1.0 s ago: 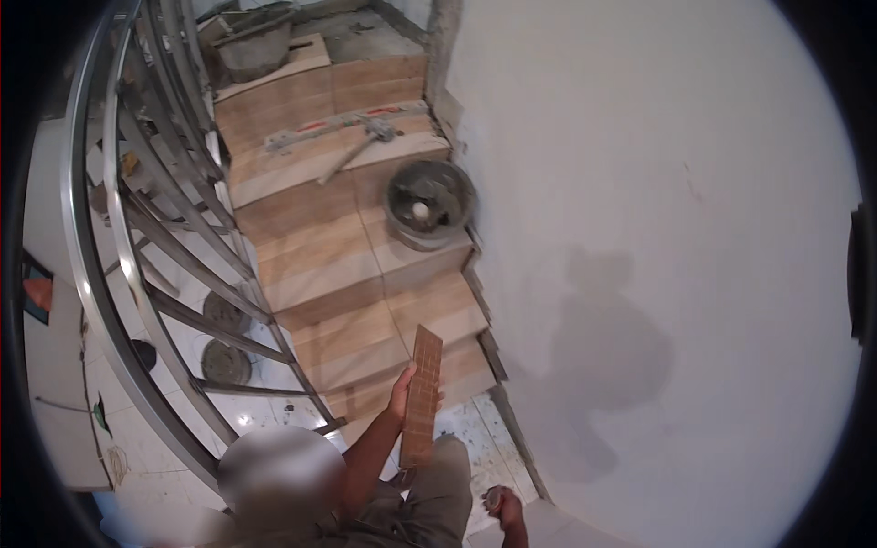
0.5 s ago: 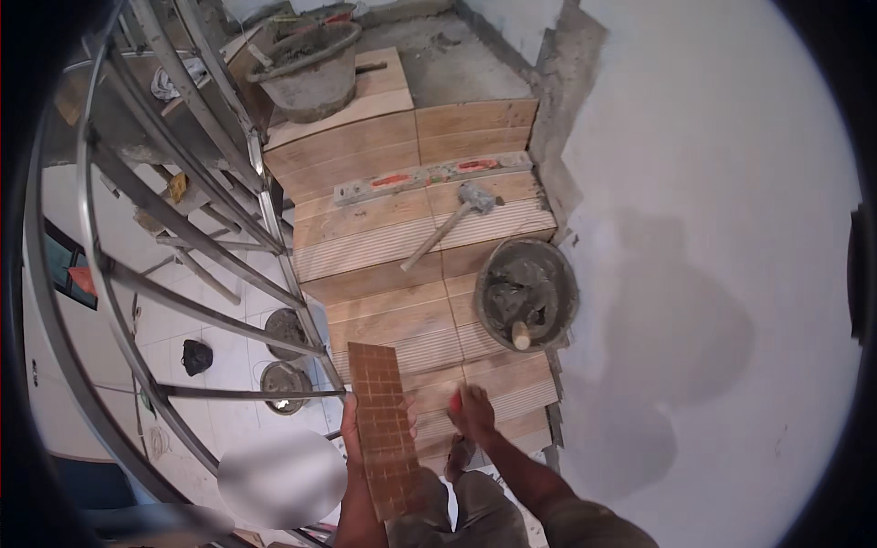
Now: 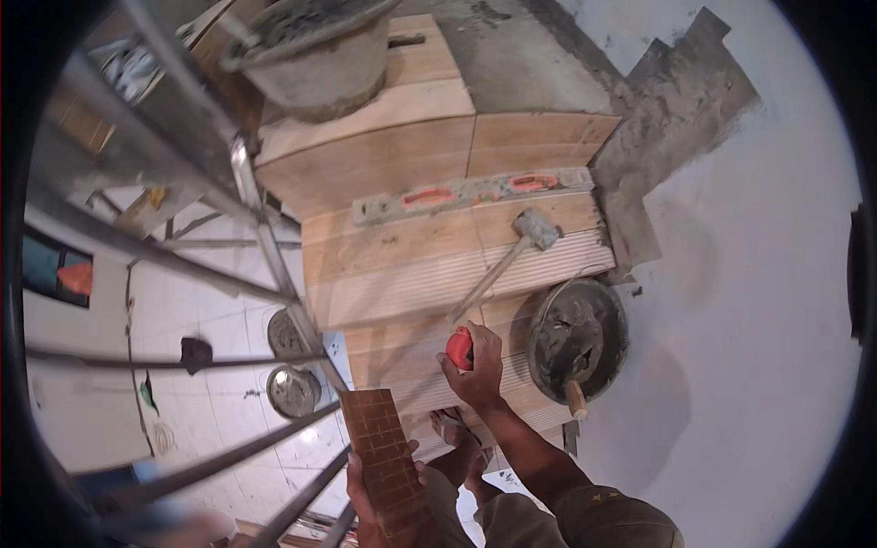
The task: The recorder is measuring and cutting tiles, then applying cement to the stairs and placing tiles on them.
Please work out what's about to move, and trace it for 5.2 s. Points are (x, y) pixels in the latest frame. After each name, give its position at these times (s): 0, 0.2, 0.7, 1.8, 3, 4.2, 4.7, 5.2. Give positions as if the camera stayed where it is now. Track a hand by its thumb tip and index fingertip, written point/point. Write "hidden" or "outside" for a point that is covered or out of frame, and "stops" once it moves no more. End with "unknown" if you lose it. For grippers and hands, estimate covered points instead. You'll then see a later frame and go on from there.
wood-look tile strip: (388, 469) (379, 441) (353, 393) (431, 147) (491, 134) (487, 104) (507, 129) (498, 162)
red tape measure: (460, 348) (539, 248) (585, 242) stops
cement trowel with wooden handle: (575, 379) (575, 379) hidden (589, 380) (596, 113) (605, 165) (636, 166) outside
left hand: (348, 454)/(395, 435) (328, 421)/(377, 408) (303, 361)/(359, 353) (341, 78)/(444, 152) (481, 90)/(513, 149) (483, 66)/(515, 130) (493, 88)/(524, 138) (532, 85)/(467, 160)
right hand: (450, 351)/(478, 317) (513, 251)/(556, 240) (577, 236)/(604, 239) (557, 404)/(576, 407) (620, 137)/(618, 153) (618, 216)/(631, 201) (643, 211)/(653, 195) outside

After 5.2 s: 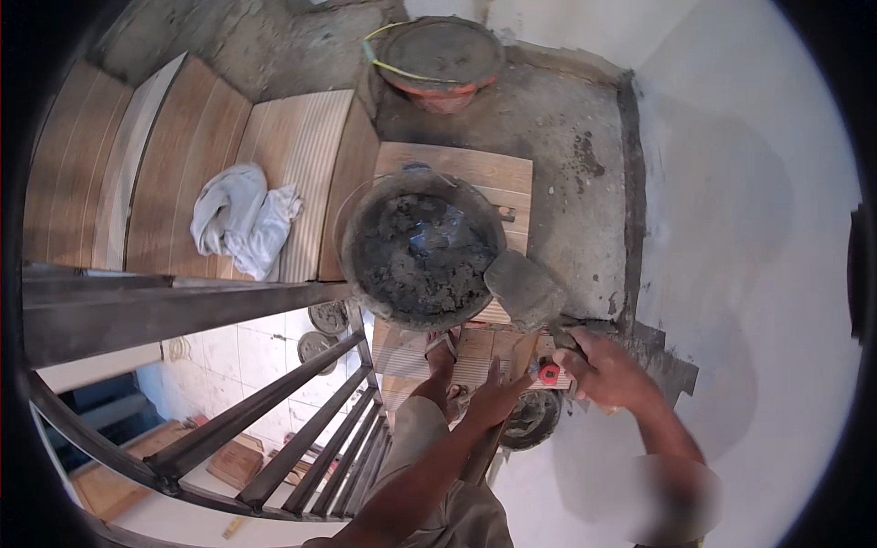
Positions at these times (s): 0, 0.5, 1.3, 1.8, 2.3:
wood-look tile strip: (504, 401) (510, 404) (519, 393) (488, 368) (486, 397)
cement trowel with wooden handle: (537, 304) (434, 283) (467, 229) (491, 265) (456, 260)
left hand: (541, 380)/(498, 363) (540, 380)/(527, 363) (552, 378)/(512, 358) (515, 354)/(467, 342) (519, 346)/(470, 328)
right hand: (570, 354)/(582, 347) (434, 299)/(451, 312) (489, 251)/(492, 248) (519, 306)/(525, 294) (489, 319)/(501, 304)

